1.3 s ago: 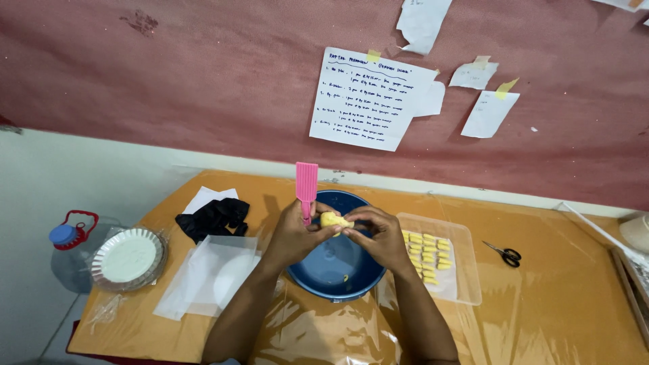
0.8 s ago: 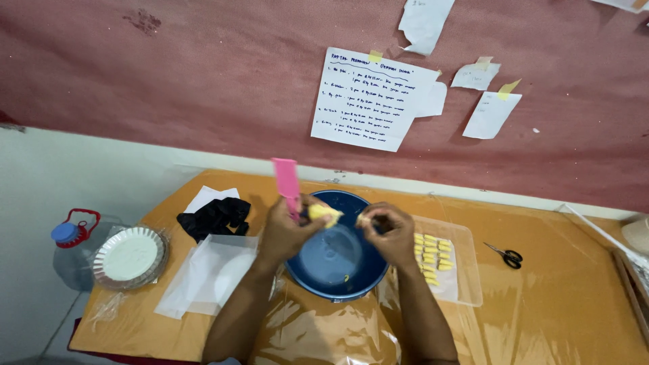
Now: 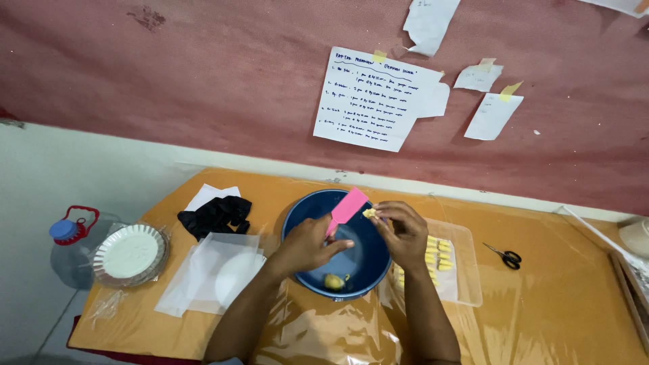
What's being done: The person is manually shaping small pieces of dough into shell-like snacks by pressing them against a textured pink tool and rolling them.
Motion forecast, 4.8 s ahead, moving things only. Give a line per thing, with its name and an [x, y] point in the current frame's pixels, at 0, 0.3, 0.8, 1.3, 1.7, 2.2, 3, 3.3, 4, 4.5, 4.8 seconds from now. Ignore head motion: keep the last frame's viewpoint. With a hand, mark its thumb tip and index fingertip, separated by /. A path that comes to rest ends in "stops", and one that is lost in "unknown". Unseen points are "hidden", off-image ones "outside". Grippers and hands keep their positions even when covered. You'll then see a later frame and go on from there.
pink ridged paddle: [346, 210] [352, 218] [352, 219] [360, 229] [361, 230] [362, 231] [361, 232] [362, 232] [362, 235] [360, 235] [356, 233]
small yellow dough piece: [369, 213] [356, 222] [355, 219] [364, 228] [366, 230] [365, 231] [365, 230] [364, 231] [365, 234] [362, 235] [360, 231]
left hand: [348, 245]/[328, 239] [351, 243]/[332, 238] [352, 241]/[337, 239] [355, 249]/[342, 245] [355, 248]/[343, 251] [357, 253]/[342, 251] [361, 256]/[347, 261] [354, 250]/[343, 268] [354, 253]/[342, 268] [351, 253]/[341, 266] [347, 251]/[339, 254]
right hand: [371, 218]/[378, 213] [359, 227]/[358, 228] [354, 224]/[357, 221] [360, 227]/[356, 232] [360, 227]/[353, 235] [366, 222]/[354, 238] [371, 233]/[347, 235] [372, 232]/[347, 241] [361, 231]/[348, 247] [372, 232]/[347, 244] [354, 222]/[344, 245]

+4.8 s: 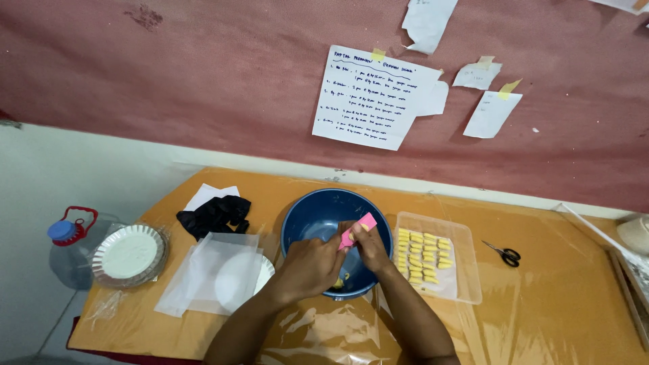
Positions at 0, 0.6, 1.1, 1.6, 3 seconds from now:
right hand: [353, 220]/[343, 243] [353, 227]/[354, 248] [355, 228]/[351, 248] [353, 226]/[342, 245] [340, 234]/[338, 249]

